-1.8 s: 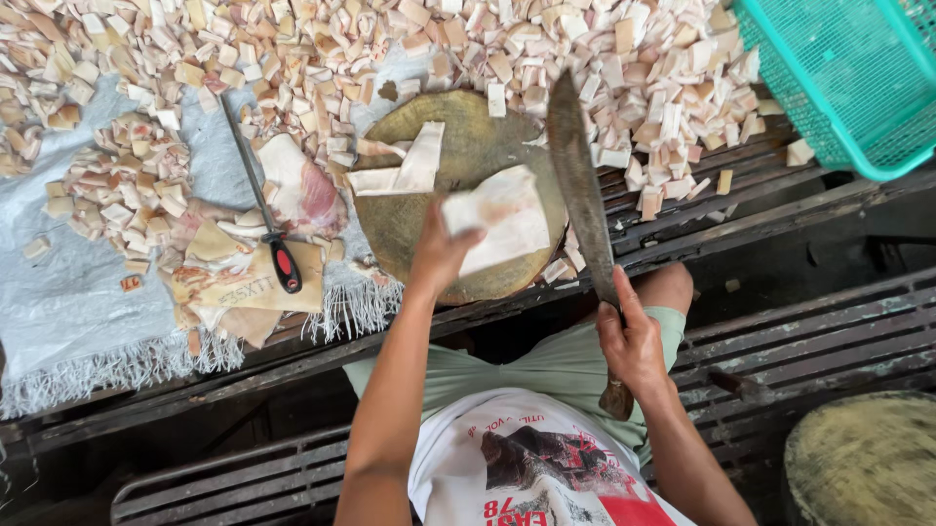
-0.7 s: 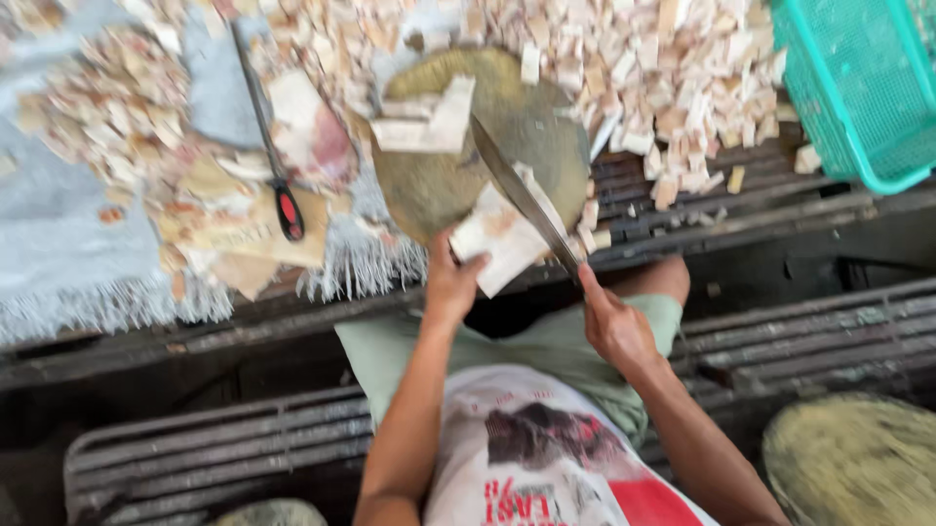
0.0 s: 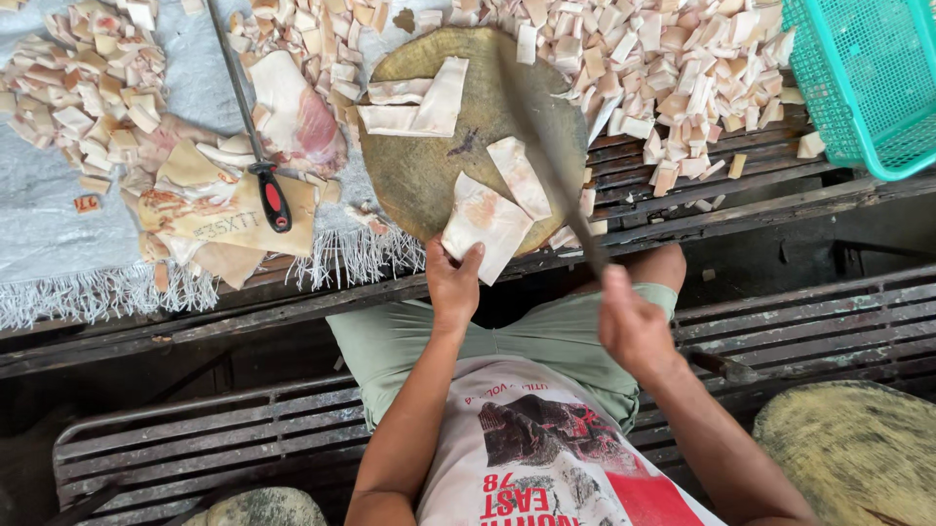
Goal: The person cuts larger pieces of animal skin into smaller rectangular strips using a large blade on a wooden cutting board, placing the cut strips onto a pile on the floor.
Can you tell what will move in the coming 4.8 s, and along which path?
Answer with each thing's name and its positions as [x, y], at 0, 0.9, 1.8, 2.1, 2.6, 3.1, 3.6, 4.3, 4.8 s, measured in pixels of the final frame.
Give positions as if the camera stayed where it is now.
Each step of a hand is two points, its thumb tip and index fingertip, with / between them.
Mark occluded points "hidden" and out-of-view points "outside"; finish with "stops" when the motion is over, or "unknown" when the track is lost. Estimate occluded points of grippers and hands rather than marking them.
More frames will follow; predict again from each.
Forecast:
large machete-like knife: [562, 190] [501, 212] [537, 189] [494, 215] [499, 223] [579, 193] [622, 196] [614, 199] [609, 191]
wide slab of pale animal skin: [486, 226] [481, 231] [481, 216] [477, 227] [477, 227] [500, 227] [468, 168] [423, 83] [423, 83]
white skin strip: [519, 177] [519, 177] [519, 177] [519, 177] [519, 177] [519, 177] [519, 177] [573, 142] [568, 205]
tan skin strip: hidden hidden [507, 175] [517, 179] [517, 179] [517, 179] [529, 173] [435, 120] [435, 120]
tan and white skin strip: hidden hidden hidden hidden [511, 203] [511, 203] [518, 187] [392, 90] [392, 90]
left hand: [478, 248]/[458, 235] [473, 239]/[443, 215] [480, 247]/[449, 214] [455, 252]/[432, 224] [452, 242]/[432, 203] [482, 245]/[497, 181] [507, 191]/[525, 152] [509, 149]/[559, 112] [516, 234]/[526, 195]
right hand: [607, 302]/[604, 266] [570, 300]/[564, 261] [585, 289]/[588, 251] [560, 299]/[547, 261] [575, 312]/[560, 271] [605, 286]/[617, 245] [622, 279]/[643, 240] [618, 264]/[632, 234] [618, 273]/[637, 234]

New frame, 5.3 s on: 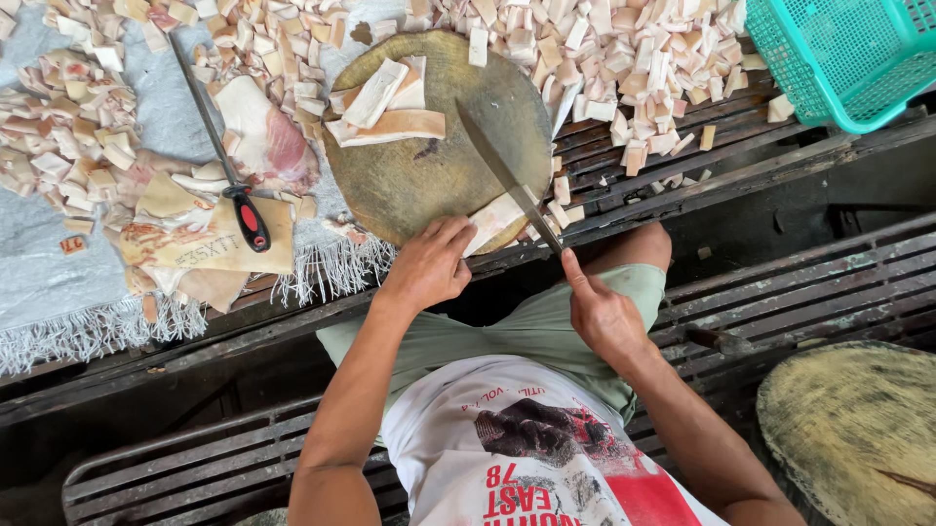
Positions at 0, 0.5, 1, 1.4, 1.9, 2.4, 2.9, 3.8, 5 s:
large machete-like knife: [521, 197] [516, 198] [509, 200] [579, 162] [541, 173] [496, 224] [580, 136] [562, 173] [597, 149]
wide slab of pale animal skin: [374, 92] [374, 92] [374, 92] [374, 92] [374, 92] [374, 92] [374, 92] [393, 77] [493, 217]
white skin strip: [496, 219] [491, 224] [490, 224] [485, 232] [476, 233] [467, 237] hidden hidden hidden
left hand: [460, 264]/[468, 230] [453, 268]/[469, 243] [452, 268]/[466, 245] [453, 264]/[468, 245] [448, 262]/[460, 246] [424, 243]/[427, 232] [410, 142]/[364, 105] [398, 86]/[397, 76] [456, 245]/[472, 222]
right hand: [581, 294]/[573, 249] [577, 293]/[569, 252] [573, 302]/[565, 258] [609, 289]/[626, 260] [593, 298]/[606, 267] [570, 324]/[561, 282] [614, 226]/[614, 183] [583, 251]/[591, 207] [618, 281]/[635, 250]

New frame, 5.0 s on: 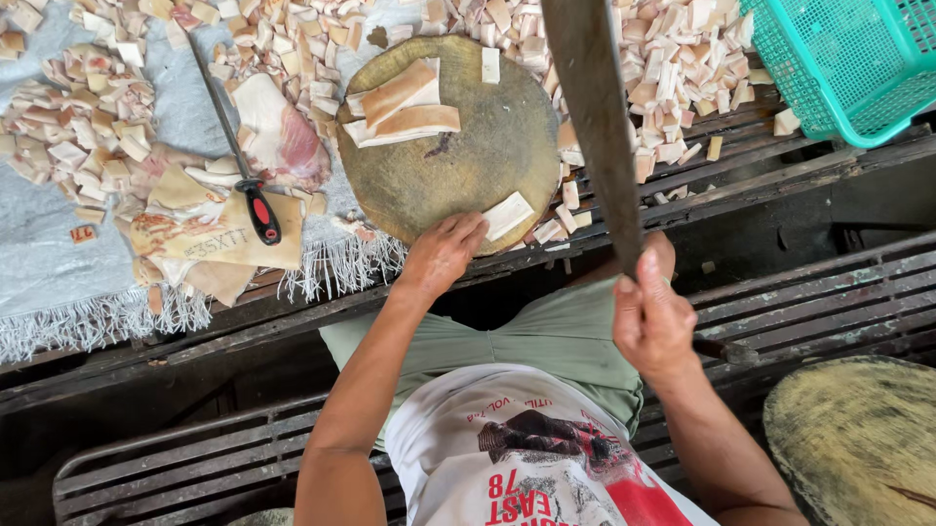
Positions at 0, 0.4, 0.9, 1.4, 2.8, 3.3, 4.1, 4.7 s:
large machete-like knife: [608, 153] [558, 175] [529, 196] [573, 145] [548, 177] [538, 181] [493, 221] [512, 222]
tan skin strip: [409, 124] [409, 124] [409, 124] [420, 125] [493, 219] [487, 222] [482, 220] [486, 229]
left hand: [464, 246]/[480, 224] [464, 246]/[479, 224] [461, 236]/[471, 221] [409, 148]/[399, 111] [470, 228]/[472, 219] [474, 229]/[470, 221] [465, 230]/[458, 218] [480, 238]/[470, 205]
right hand: [625, 283]/[644, 252] [608, 294]/[617, 256] [593, 303]/[588, 258] [611, 242]/[610, 199] [599, 291]/[602, 248] [595, 290]/[598, 250] [570, 318]/[556, 270] [572, 316]/[567, 273]

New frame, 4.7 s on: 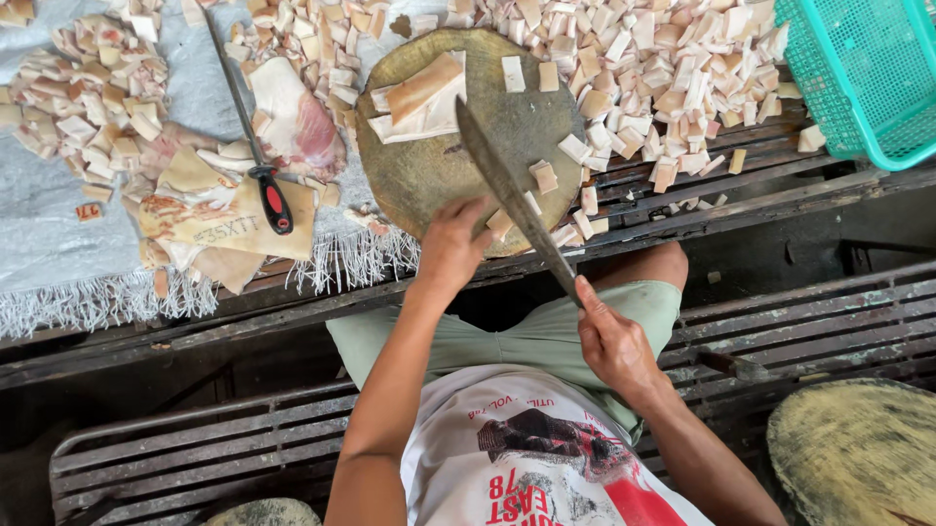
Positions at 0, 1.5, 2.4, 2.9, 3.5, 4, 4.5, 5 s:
large machete-like knife: [526, 219] [613, 162] [621, 148] [605, 165] [559, 169] [553, 192] [518, 234] [579, 169]
tan and white skin strip: [423, 88] [434, 71] [512, 203] [509, 211] [503, 213] [500, 216] [508, 208] hidden
tapered white skin strip: [446, 101] [446, 101] [446, 101] [446, 101] [446, 101] [446, 101] [446, 101] [452, 77]
left hand: [493, 233]/[485, 200] [420, 104]/[411, 56] [484, 209]/[479, 197] [484, 215]/[480, 207] [484, 214]/[479, 209] [480, 214]/[474, 214] [438, 192]/[437, 186] [474, 115]/[437, 66]
right hand: [583, 318]/[581, 274] [642, 253]/[650, 212] [639, 285]/[664, 257] [626, 291]/[645, 258] [597, 294]/[608, 257] [598, 305]/[603, 268] [591, 328]/[582, 284] [616, 267]/[622, 225]

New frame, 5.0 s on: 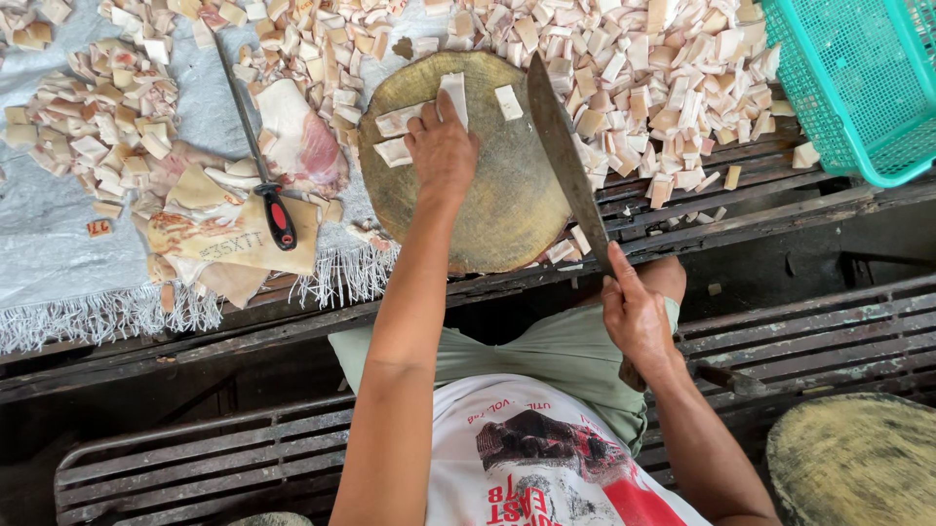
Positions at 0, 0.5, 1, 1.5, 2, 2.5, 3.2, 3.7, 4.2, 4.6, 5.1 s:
large machete-like knife: [575, 190] [585, 195] [540, 219] [647, 181] [619, 192] [588, 186] [518, 224] [518, 225] [508, 237] [501, 264] [646, 152]
tapered white skin strip: [452, 102] [499, 169] [508, 240] [511, 239] [508, 242] [501, 243] [490, 242] [483, 242] [481, 245] [492, 244] hidden
white skin strip: [395, 150] [395, 150] [395, 150] [395, 150] [395, 150] [395, 150] [395, 150] [395, 150] [395, 150] [395, 150] [468, 125]
narrow pinkish-white skin strip: [399, 121] [399, 121] [399, 121] [399, 121] [399, 121] [399, 121] [399, 121] [399, 121] [399, 121] [399, 121] [441, 98]
left hand: [473, 137]/[438, 91] [498, 195]/[485, 152] [488, 266]/[491, 239] [476, 271]/[483, 248] [474, 273]/[483, 251] [473, 272]/[481, 252] [469, 272]/[478, 252] [469, 269]/[476, 254] [471, 268]/[474, 258] [409, 224]/[409, 210] [466, 168]/[437, 141]
right hand: [611, 285]/[616, 244] [605, 291]/[620, 249] [582, 311]/[584, 270] [643, 305]/[669, 280] [631, 314]/[647, 284] [613, 318]/[624, 284] [582, 324]/[576, 283] [586, 327]/[580, 287] [575, 334]/[567, 290] [586, 336]/[567, 297] [658, 247]/[672, 204]

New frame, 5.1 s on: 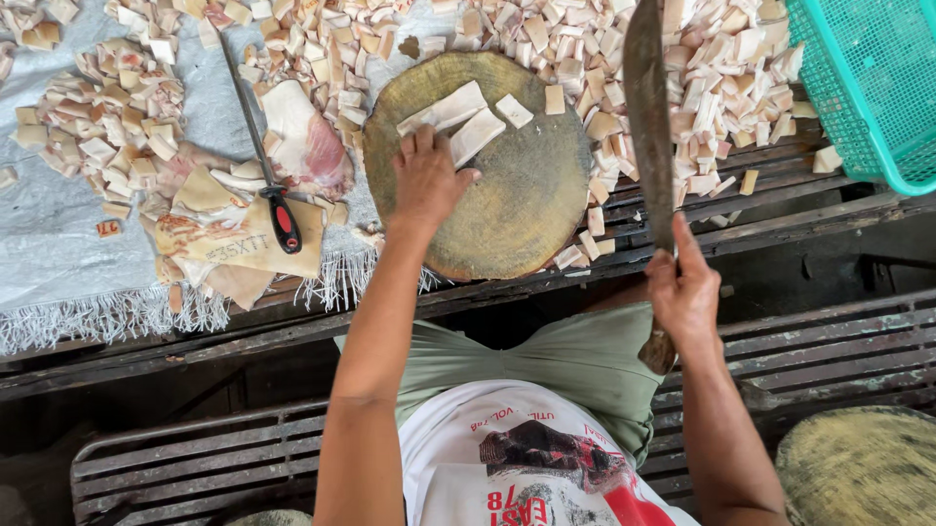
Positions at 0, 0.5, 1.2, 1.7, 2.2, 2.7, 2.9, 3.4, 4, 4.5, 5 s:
large machete-like knife: [655, 161] [586, 213] [562, 225] [548, 224] [545, 232] [544, 232] [520, 243] [503, 279] [617, 218] [656, 195] [588, 200]
white skin strip: [471, 139] [510, 208] [510, 252] [499, 250] [497, 258] [491, 260] [491, 257] [516, 234] hidden hidden hidden
narrow pinkish-white skin strip: [445, 110] [444, 119] [444, 119] [444, 119] [444, 119] [444, 119] [444, 119] [444, 119] [474, 124] [521, 243] [505, 256]
left hand: [472, 176]/[444, 148] [486, 242]/[489, 215] [470, 280]/[474, 261] [460, 277]/[474, 259] [461, 275]/[474, 258] [461, 278]/[472, 261] [462, 275]/[470, 263] [410, 233]/[409, 229] [469, 151]/[460, 124] [515, 270]/[505, 239] [488, 286]/[481, 261]
right hand: [667, 258]/[682, 215] [612, 304]/[621, 262] [611, 333]/[614, 289] [610, 333]/[608, 292] [609, 341]/[605, 301] [604, 344]/[607, 308] [586, 333]/[586, 355] [585, 364]/[567, 324] [636, 295]/[647, 260] [662, 327]/[686, 299] [626, 326]/[637, 290]

